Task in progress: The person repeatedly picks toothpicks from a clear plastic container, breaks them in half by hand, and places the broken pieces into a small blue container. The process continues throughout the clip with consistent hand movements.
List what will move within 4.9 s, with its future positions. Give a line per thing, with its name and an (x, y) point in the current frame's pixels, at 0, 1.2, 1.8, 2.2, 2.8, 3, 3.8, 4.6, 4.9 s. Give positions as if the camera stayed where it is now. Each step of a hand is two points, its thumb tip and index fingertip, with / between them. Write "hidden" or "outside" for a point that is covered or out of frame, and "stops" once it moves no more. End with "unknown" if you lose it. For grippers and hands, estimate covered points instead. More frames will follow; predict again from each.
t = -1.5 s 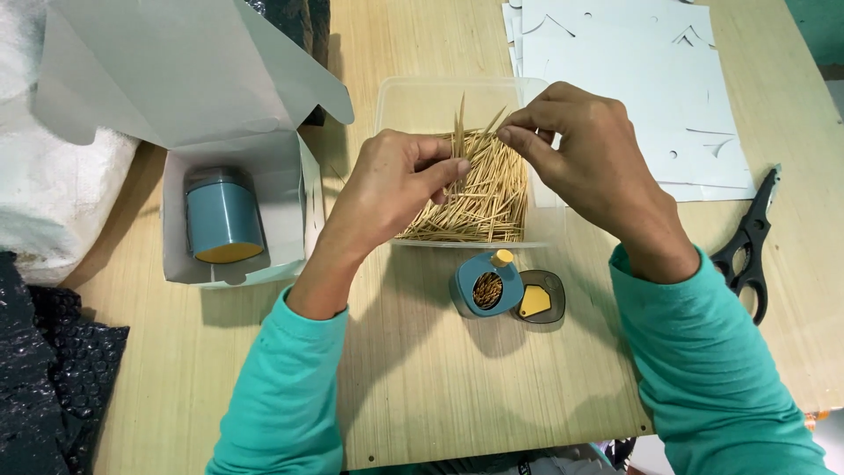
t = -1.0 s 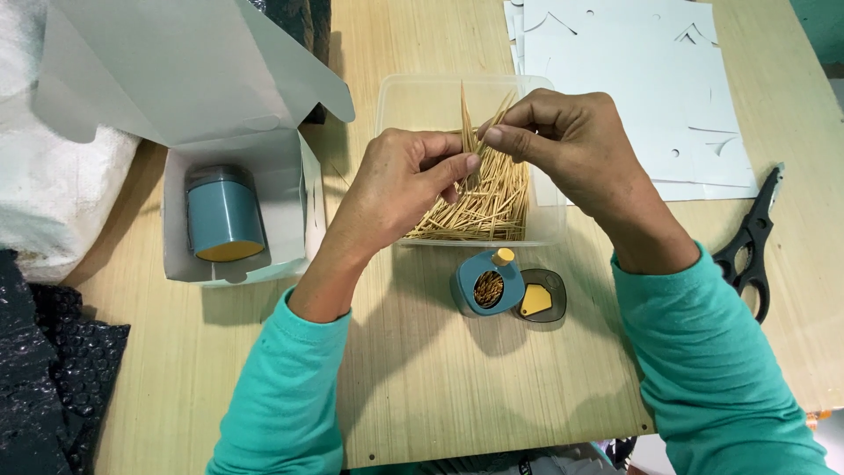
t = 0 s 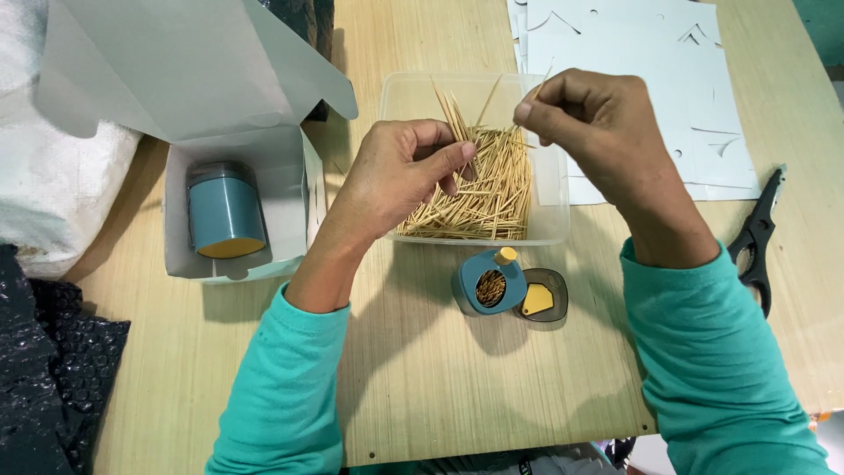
bunch of wooden toothpicks: (458, 128) (440, 158) (460, 147) (459, 151) (481, 150) (484, 151) (484, 150) (498, 260) (496, 270)
left hand: (474, 146)/(472, 166) (454, 173)/(454, 109) (466, 153)/(477, 120) (467, 159)/(486, 127) (487, 158)/(475, 92) (493, 161)/(471, 86) (490, 160)/(463, 75) (515, 260)/(525, 115) (497, 267)/(513, 127)
right hand: (518, 110)/(524, 124) (499, 134)/(503, 142) (500, 138)/(506, 145) (500, 136)/(503, 142) (488, 146)/(490, 149) (485, 148)/(485, 149) (503, 151)/(466, 121) (512, 246)/(497, 231) (499, 258)/(487, 247)

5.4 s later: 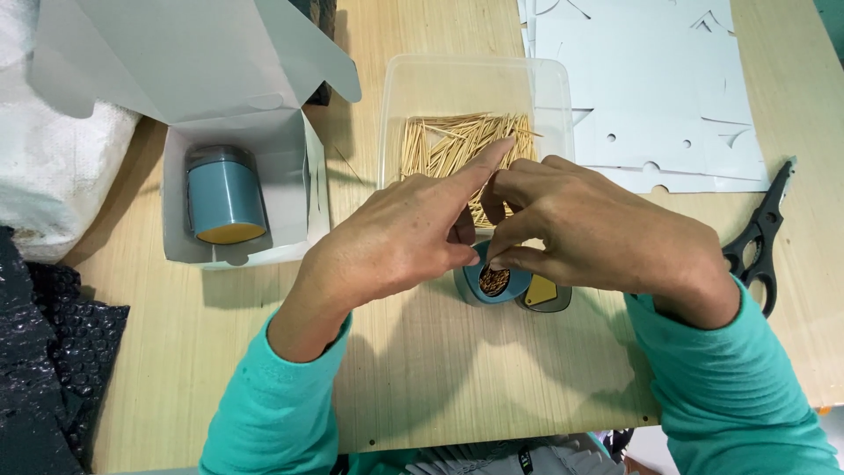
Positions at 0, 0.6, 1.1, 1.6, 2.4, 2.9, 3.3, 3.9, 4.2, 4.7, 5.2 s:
bunch of wooden toothpicks: hidden hidden hidden hidden hidden hidden hidden (472, 110) (475, 112) (495, 128) (501, 129)
left hand: (473, 257)/(513, 134) (450, 221)/(487, 124) (454, 170)/(461, 134) (439, 164)/(442, 169) (470, 155)/(463, 100) (482, 151)/(496, 103) (417, 159)/(432, 151) (477, 138)/(481, 124) (482, 138)/(489, 132) (490, 158)/(499, 160) (492, 156)/(499, 167)
right hand: (502, 271)/(492, 263) (477, 268)/(487, 245) (487, 283)/(492, 253) (483, 188)/(485, 178) (506, 136)/(502, 132) (501, 137)/(506, 138) (503, 140)/(508, 140) (512, 127)/(519, 125) (521, 98)/(526, 99) (519, 90)/(523, 53) (517, 100)/(517, 87)

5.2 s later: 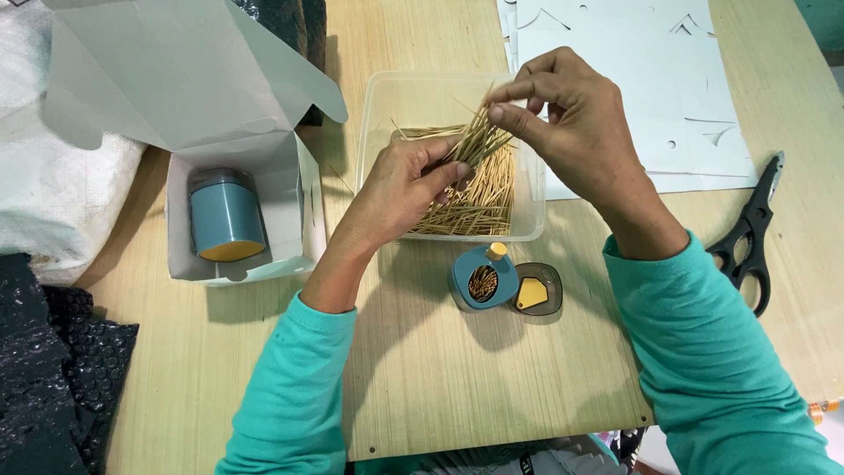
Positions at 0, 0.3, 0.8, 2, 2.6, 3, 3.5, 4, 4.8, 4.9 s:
bunch of wooden toothpicks: (476, 139) (480, 147) (479, 148) (435, 122) (435, 119) (442, 121) (462, 134) stops
left hand: (469, 164)/(477, 174) (468, 172)/(464, 190) (470, 170)/(463, 194) (437, 143)/(447, 147) (439, 141)/(449, 145) (449, 140)/(459, 126) (469, 156)/(476, 126) (461, 147)/(473, 133) (468, 154)/(463, 156) (467, 153)/(466, 153)
right hand: (488, 110)/(488, 98) (484, 112)/(478, 77) (551, 48)/(555, 53) (550, 77)/(565, 77) (494, 110)/(482, 72) (476, 123)/(466, 120) (475, 145)/(474, 152) (491, 109)/(496, 119) (473, 122)/(475, 128) (474, 124)/(476, 129)

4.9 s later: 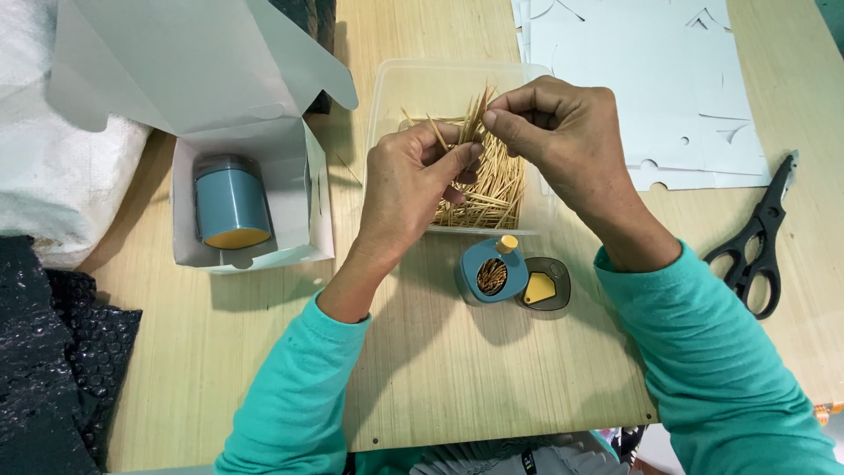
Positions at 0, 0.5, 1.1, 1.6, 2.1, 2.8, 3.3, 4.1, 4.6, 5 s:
bunch of wooden toothpicks: (472, 128) (473, 126) (487, 138) (472, 147) (477, 131) (469, 144) (499, 183) (490, 266) (487, 277) (491, 277)
left hand: (479, 146)/(478, 146) (480, 146)/(480, 142) (495, 150)/(497, 117) (467, 154)/(461, 191) (472, 134)/(479, 145) (472, 157)/(475, 177) (498, 203)/(501, 208) (494, 267)/(451, 275) (464, 272)/(450, 263) (468, 274)/(466, 259)
right hand: (488, 117)/(489, 121) (485, 114)/(493, 123) (489, 117)/(489, 129) (503, 153)/(455, 122) (484, 125)/(483, 114) (471, 137)/(453, 104) (497, 173)/(493, 136) (497, 266)/(490, 263) (482, 271)/(490, 274) (485, 261)/(492, 257)

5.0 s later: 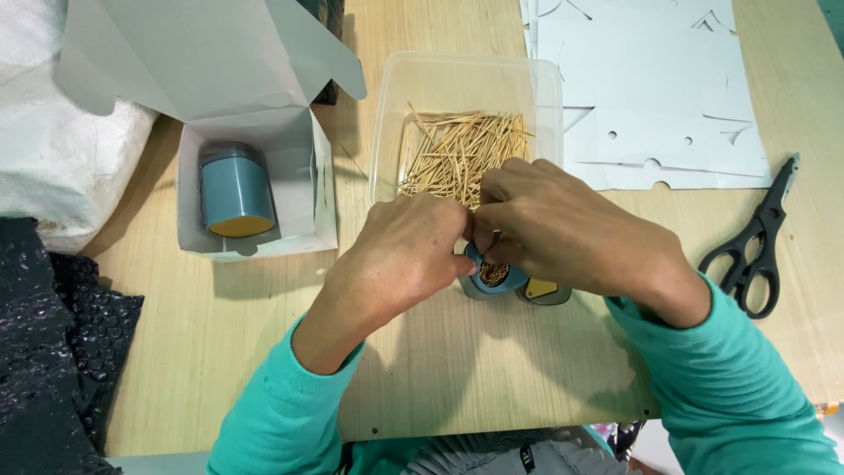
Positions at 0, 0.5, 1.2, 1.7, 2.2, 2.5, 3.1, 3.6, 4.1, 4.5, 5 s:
left hand: (471, 268)/(469, 253) (470, 265)/(449, 255) (470, 267)/(458, 254) (469, 267)/(464, 255) (422, 176)/(421, 197) (436, 158)/(439, 163) (456, 122)/(451, 139) (460, 111)/(469, 134) (467, 82)/(460, 127) (469, 94)/(484, 119) (477, 101)/(499, 120)
right hand: (488, 255)/(495, 251) (498, 253)/(506, 246) (481, 269)/(498, 254) (482, 285)/(495, 259) (501, 172)/(501, 160) (468, 139)/(467, 136) (501, 45)/(490, 27) (476, 53)/(478, 20) (491, 53)/(489, 65) (472, 66)/(467, 53) (478, 71)/(478, 84)

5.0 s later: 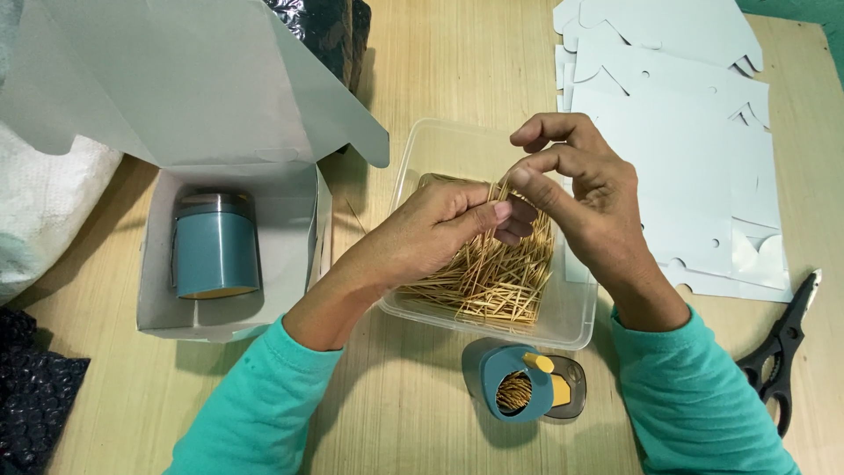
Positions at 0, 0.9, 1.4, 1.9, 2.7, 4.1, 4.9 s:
bunch of wooden toothpicks: (501, 198) (505, 207) (551, 232) (558, 387) (546, 382) (512, 401) hidden
left hand: (511, 207)/(530, 225) (514, 224)/(511, 246) (547, 264)/(554, 233) (550, 383)/(531, 392) (547, 387)/(533, 382) (490, 348)/(488, 364) (495, 359)/(492, 371)
right hand: (517, 174)/(514, 186) (508, 200)/(508, 193) (567, 201)/(564, 195) (580, 408)/(568, 395) (578, 405)/(554, 393) (507, 392)/(507, 349) (523, 396)/(522, 338)

